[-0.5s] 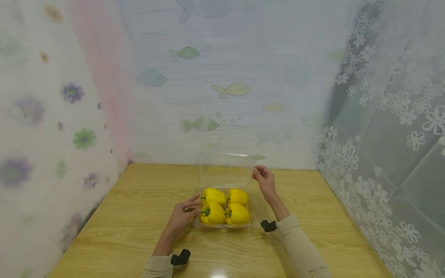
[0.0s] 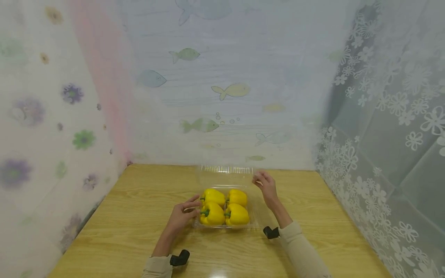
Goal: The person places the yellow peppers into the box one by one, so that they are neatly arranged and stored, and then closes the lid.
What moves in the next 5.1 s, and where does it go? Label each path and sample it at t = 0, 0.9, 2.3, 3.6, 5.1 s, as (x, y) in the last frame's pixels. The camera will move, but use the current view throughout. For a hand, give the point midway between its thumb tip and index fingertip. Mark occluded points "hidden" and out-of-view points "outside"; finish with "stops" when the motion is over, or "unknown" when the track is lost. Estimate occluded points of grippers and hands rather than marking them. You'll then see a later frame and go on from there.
right hand: (253, 174) (253, 191) (253, 212) stops

